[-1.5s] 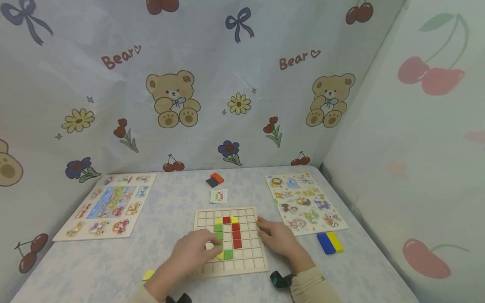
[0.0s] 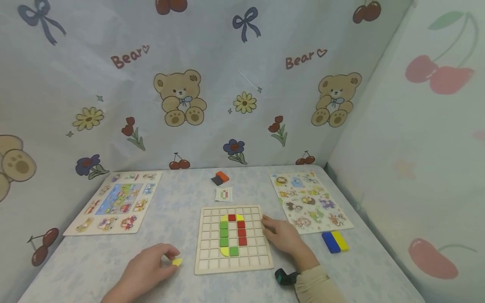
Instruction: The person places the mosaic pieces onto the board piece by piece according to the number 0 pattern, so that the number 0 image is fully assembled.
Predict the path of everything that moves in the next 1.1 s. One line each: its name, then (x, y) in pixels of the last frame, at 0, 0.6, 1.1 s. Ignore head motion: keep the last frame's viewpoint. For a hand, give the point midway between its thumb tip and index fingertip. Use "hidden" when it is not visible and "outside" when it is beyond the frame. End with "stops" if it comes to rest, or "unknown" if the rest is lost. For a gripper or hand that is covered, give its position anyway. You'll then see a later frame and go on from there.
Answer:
yellow quarter-circle mosaic piece: (177, 262) (243, 251) (244, 252)
left hand: (182, 265) (247, 256) (249, 257)

